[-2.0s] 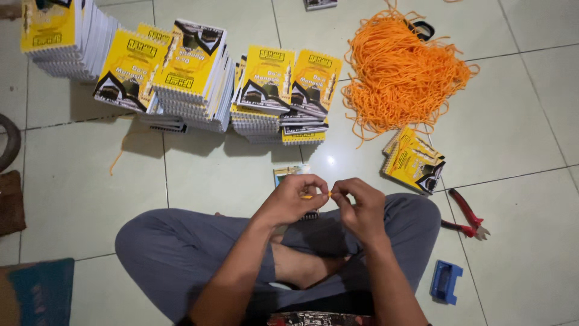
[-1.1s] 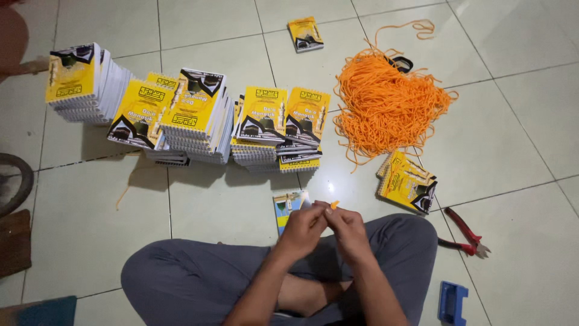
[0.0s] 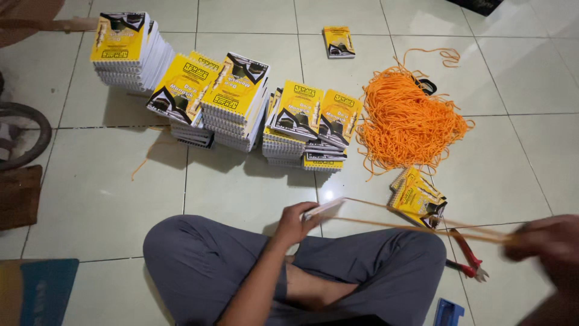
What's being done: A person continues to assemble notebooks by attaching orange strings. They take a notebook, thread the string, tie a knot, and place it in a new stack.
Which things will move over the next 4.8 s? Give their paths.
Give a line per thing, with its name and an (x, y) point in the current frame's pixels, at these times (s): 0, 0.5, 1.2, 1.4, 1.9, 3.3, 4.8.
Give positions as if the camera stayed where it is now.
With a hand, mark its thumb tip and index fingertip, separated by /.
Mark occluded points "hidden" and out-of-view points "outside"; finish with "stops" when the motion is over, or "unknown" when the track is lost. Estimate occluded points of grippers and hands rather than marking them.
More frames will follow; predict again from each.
yellow spiral notebook: (324, 210) (260, 192) (247, 168) (355, 259) (302, 168) (381, 260) (382, 254)
orange string: (425, 225) (384, 215) (339, 205) (381, 201) (365, 203) (385, 223) (388, 222)
left hand: (320, 224)/(322, 211) (237, 182)/(243, 185) (265, 157)/(249, 152) (348, 249)/(342, 234) (295, 144)/(289, 141) (382, 229)/(381, 228) (384, 226)/(386, 209)

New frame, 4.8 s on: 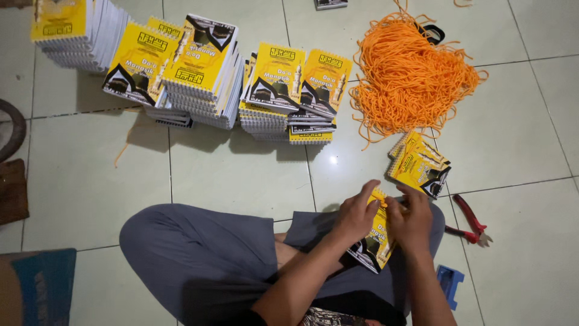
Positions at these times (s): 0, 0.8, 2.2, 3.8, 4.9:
yellow spiral notebook: (374, 237) (448, 157) (423, 164) stops
orange string: (382, 201) (450, 142) hidden hidden hidden
orange string: hidden hidden hidden (343, 237) (366, 191)
left hand: (376, 207)/(379, 188) (327, 198)/(323, 196) (314, 202)/(314, 205) (249, 191)/(256, 196) (284, 84)/(257, 79)
right hand: (392, 203)/(399, 192) (461, 167)/(457, 162) (368, 149)/(371, 150) (565, 304)/(578, 293) (365, 180)/(365, 178)

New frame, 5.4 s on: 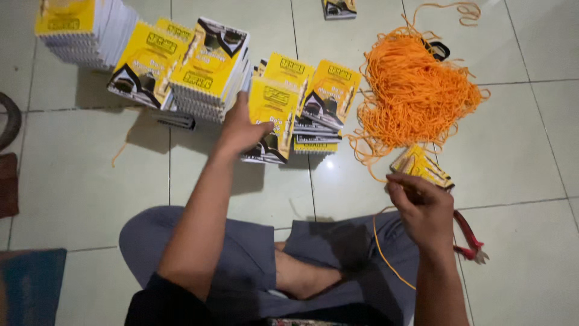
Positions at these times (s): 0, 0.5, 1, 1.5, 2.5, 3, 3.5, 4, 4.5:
yellow spiral notebook: (271, 120) (280, 202) (283, 221) (281, 216) (289, 213) (293, 197) stops
orange string: (378, 216) (351, 176) (322, 185) (308, 204) (300, 192) (330, 219) (309, 163) (312, 166) (290, 155)
left hand: (273, 130)/(256, 111) (270, 195)/(281, 177) (271, 213)/(287, 198) (266, 212)/(282, 194) (278, 208)/(289, 188) (286, 190)/(293, 174) (284, 187)/(289, 173) (288, 188)/(289, 174) (296, 196)/(297, 175)
right hand: (393, 189)/(390, 183) (364, 183)/(368, 180) (331, 192)/(337, 186) (317, 210)/(320, 210) (301, 197)/(304, 197) (325, 179)/(310, 160) (325, 173)/(305, 154) (315, 170)/(318, 169) (299, 188)/(307, 160)

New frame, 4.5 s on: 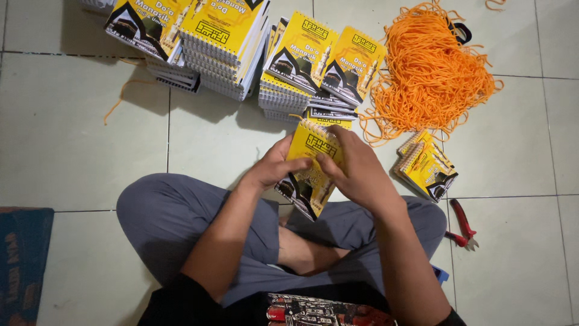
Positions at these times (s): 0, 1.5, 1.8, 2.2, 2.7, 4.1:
yellow spiral notebook: (309, 168) (335, 179) stops
orange string: (312, 125) (374, 157) (381, 154) (380, 183) (369, 159) (348, 175)
left hand: (312, 169)/(315, 148) (362, 160)/(372, 156) (353, 165)/(357, 172) (349, 151)/(361, 143) (354, 144)/(363, 142) (353, 150)/(358, 149)
right hand: (320, 161)/(329, 132) (376, 163)/(373, 175) (409, 158)/(406, 173) (426, 166)/(417, 168) (372, 154)/(379, 146) (368, 164)/(376, 153)

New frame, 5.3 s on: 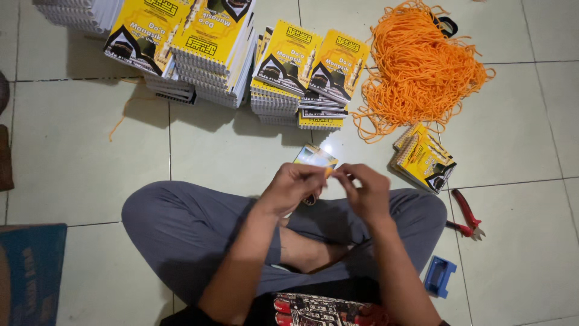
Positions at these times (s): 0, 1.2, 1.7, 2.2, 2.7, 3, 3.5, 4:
orange string: (329, 171) (340, 179) (331, 189) (327, 177) (327, 180) (326, 179) (339, 174) (335, 178)
left hand: (325, 185)/(330, 181) (343, 188)/(352, 187) (332, 185)/(334, 188) (322, 179)/(325, 180) (323, 184)/(327, 181) (330, 187)/(330, 184) (339, 178)/(338, 180) (331, 182)/(336, 183)
right hand: (335, 179)/(338, 177) (343, 183)/(339, 183) (333, 193)/(341, 187) (331, 190)/(331, 178) (333, 184)/(331, 182) (339, 184)/(337, 185) stops

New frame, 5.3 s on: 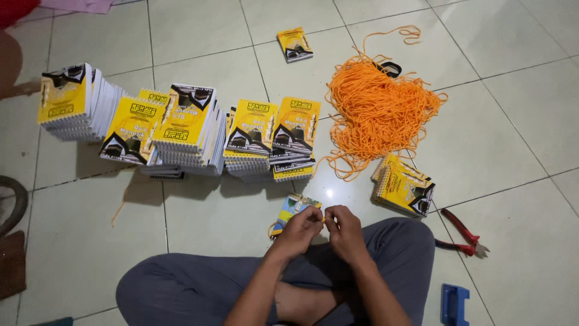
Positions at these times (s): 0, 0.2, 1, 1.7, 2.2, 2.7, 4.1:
yellow spiral notebook: (294, 212) (294, 212) (294, 212) (303, 211) (346, 233) (259, 211) (254, 170)
orange string: (324, 220) (322, 222) (329, 210) (357, 210) (379, 153) (389, 125) (312, 201)
left hand: (321, 230)/(325, 227) (319, 227)/(323, 225) (328, 219)/(327, 228) (308, 229)/(310, 220) (340, 246)/(338, 227) (245, 214)/(244, 199) (247, 160)/(238, 156)
right hand: (328, 222)/(328, 224) (328, 223)/(326, 227) (336, 212)/(334, 214) (417, 189)/(416, 194) unknown

